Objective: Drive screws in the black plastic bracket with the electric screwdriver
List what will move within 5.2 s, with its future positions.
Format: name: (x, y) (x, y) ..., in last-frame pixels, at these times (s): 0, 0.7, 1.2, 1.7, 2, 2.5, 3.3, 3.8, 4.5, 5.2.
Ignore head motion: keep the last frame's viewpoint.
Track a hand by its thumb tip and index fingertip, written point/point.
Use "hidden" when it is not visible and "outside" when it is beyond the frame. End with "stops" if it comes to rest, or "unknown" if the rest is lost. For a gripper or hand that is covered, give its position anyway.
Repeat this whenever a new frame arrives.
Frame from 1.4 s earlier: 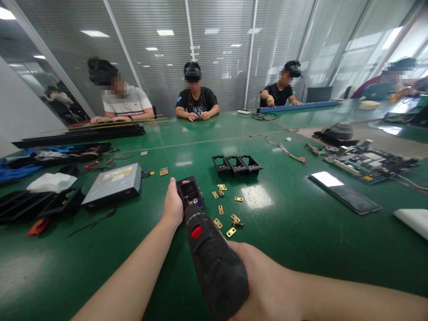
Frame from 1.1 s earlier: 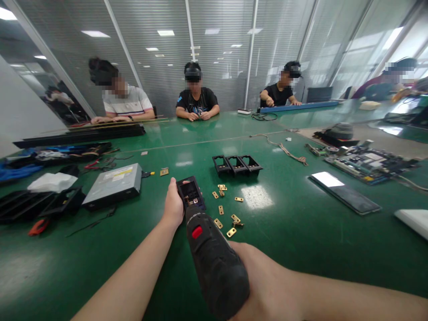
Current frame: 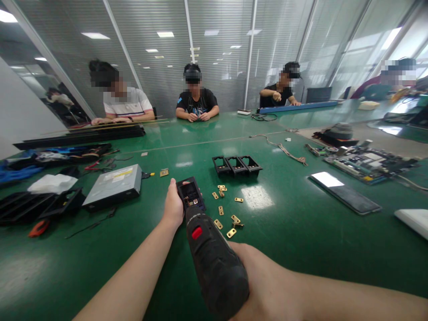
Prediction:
right hand: outside/(225, 291) outside/(215, 285) outside/(211, 283) outside/(211, 283) outside/(211, 284) outside/(215, 286) outside/(205, 280) (206, 301)/(207, 278) (205, 320)/(202, 275) outside/(200, 274)

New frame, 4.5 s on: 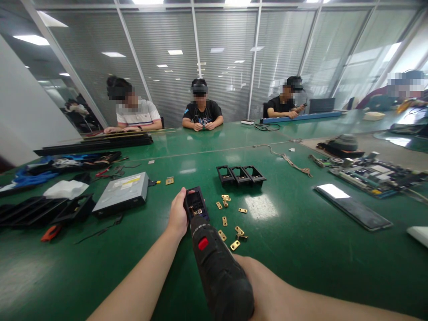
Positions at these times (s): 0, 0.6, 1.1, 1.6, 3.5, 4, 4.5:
black electric screwdriver with red switch: (217, 269) (216, 269) (215, 270) (216, 271) (253, 262) (243, 266) (232, 270)
right hand: outside/(206, 287) outside/(204, 287) outside/(205, 289) outside/(205, 290) outside/(228, 287) unknown

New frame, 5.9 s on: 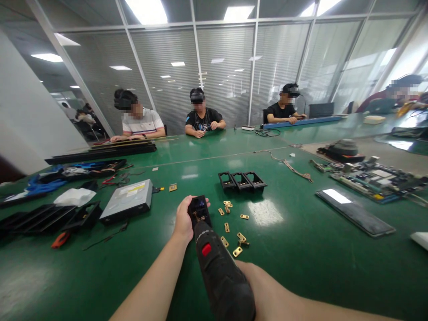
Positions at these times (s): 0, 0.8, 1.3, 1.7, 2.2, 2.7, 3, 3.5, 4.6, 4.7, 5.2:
black electric screwdriver with red switch: (220, 274) (220, 274) (234, 269) (246, 244) (235, 255) (234, 257) (234, 258) stops
right hand: outside/(219, 296) outside/(216, 296) outside/(218, 284) (235, 291)/(233, 260) (236, 317)/(225, 273) (234, 314)/(223, 269) (233, 309)/(228, 265) (234, 309)/(229, 271) (235, 309)/(228, 268) (238, 307)/(229, 261) (240, 307)/(229, 255)

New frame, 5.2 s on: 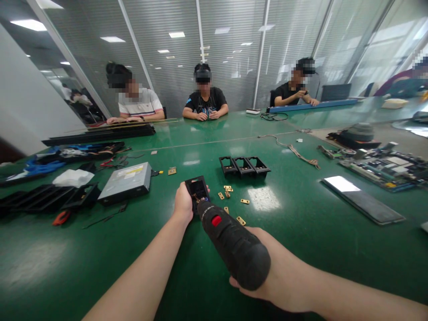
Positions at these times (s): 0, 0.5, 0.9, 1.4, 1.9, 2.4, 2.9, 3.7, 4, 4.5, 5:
black electric screwdriver with red switch: (233, 243) (231, 243) (230, 243) (231, 243) (231, 242) (230, 241) (232, 241) (228, 245) (225, 250) (229, 245) (231, 243)
right hand: (235, 286)/(226, 238) (233, 290)/(224, 251) (227, 290)/(227, 262) (225, 298)/(224, 261) (232, 291)/(226, 246) (231, 297)/(219, 254) (231, 290)/(222, 254) outside/(224, 273) outside/(225, 282) outside/(231, 280) outside/(231, 274)

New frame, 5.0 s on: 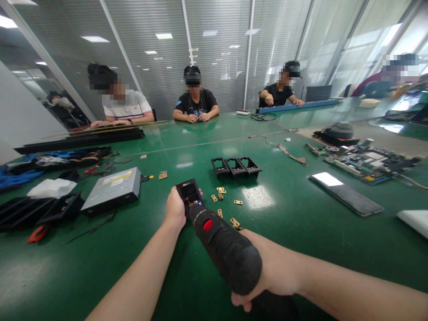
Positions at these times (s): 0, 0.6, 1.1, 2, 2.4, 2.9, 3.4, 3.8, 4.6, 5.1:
left hand: (182, 186)/(191, 184) (181, 186)/(190, 184) (179, 186)/(189, 185) (181, 187)/(192, 185) (182, 186)/(193, 185) (182, 186)/(192, 185) (181, 187)/(192, 185) (181, 186)/(192, 184) (171, 180)/(191, 184) (176, 182)/(191, 184)

